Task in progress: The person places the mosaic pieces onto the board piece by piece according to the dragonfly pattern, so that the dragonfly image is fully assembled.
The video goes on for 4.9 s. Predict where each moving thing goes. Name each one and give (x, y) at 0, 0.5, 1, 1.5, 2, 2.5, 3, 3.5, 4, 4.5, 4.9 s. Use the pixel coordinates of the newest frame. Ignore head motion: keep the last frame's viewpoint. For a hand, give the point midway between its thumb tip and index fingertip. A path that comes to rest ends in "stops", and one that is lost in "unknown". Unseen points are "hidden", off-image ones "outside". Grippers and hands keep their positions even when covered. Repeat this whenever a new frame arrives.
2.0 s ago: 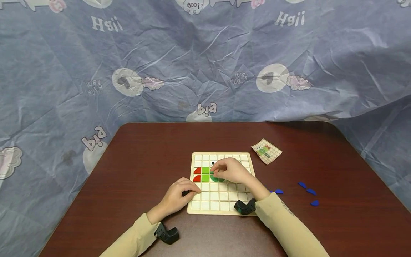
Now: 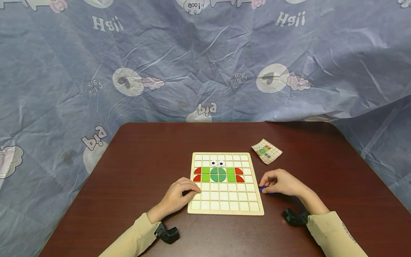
blue semicircle mosaic piece: (263, 188) (263, 189) (253, 178) (229, 180) (217, 185) stops
right hand: (267, 191) (267, 190) (256, 180) (233, 181) (221, 184) (220, 185) (220, 185) (221, 185) (222, 185) (240, 182) (259, 183)

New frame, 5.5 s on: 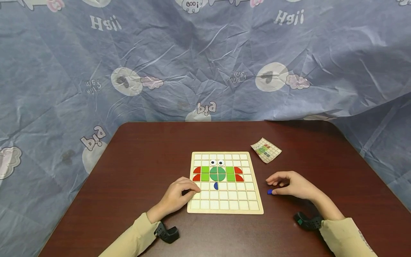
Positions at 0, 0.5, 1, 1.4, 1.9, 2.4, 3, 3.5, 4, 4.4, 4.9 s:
blue semicircle mosaic piece: (270, 191) (269, 191) (266, 187) (255, 178) (235, 177) (223, 183) (220, 186) stops
right hand: (274, 187) (274, 191) (271, 188) (257, 179) (239, 179) (227, 182) (224, 185) (224, 184) (237, 179) (256, 179) (274, 183)

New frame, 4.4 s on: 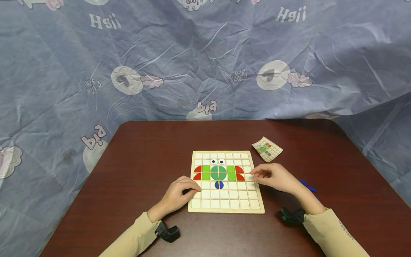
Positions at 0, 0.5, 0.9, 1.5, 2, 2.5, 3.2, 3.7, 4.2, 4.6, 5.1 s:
blue semicircle mosaic piece: (280, 189) (280, 189) (280, 189) (278, 187) (277, 187) (277, 187) (275, 188) (274, 188) (272, 184) (273, 183) (251, 172)
right hand: (257, 178) (276, 182) (281, 186) (284, 188) (282, 188) (282, 188) (280, 189) (279, 189) (278, 185) (277, 184) (254, 175)

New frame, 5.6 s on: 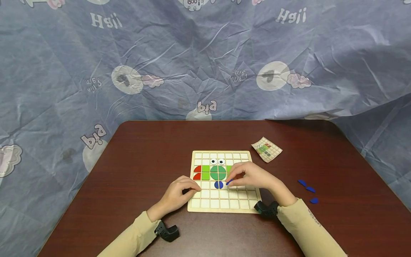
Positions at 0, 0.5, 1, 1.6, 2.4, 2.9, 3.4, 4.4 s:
blue semicircle mosaic piece: (229, 182) (223, 191) (222, 195) stops
right hand: (233, 185) (227, 190) (226, 193) (225, 193) (275, 171) (298, 173) (302, 179) (305, 180)

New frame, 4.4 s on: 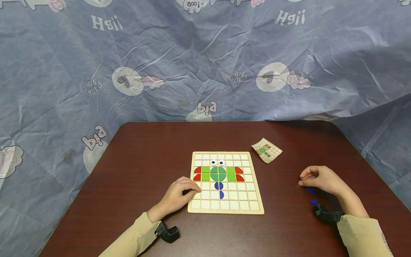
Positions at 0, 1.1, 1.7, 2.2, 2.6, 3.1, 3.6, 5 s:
blue semicircle mosaic piece: (301, 182) (285, 178) (250, 173) (225, 176) (218, 188) (217, 196) stops
right hand: (305, 181) (290, 178) (253, 176) (230, 177) (222, 187) (221, 194) stops

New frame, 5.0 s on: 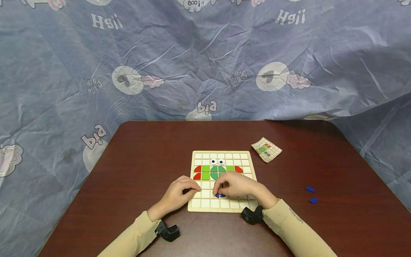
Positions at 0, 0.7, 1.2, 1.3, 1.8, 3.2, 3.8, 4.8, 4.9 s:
blue semicircle mosaic piece: (310, 189) (310, 189) (310, 189) (310, 189) (310, 189) (310, 189) (307, 183) (279, 173) (272, 174)
right hand: (221, 194) (229, 192) (228, 191) (231, 189) (260, 180) (313, 185) (314, 184) (286, 176) (278, 175)

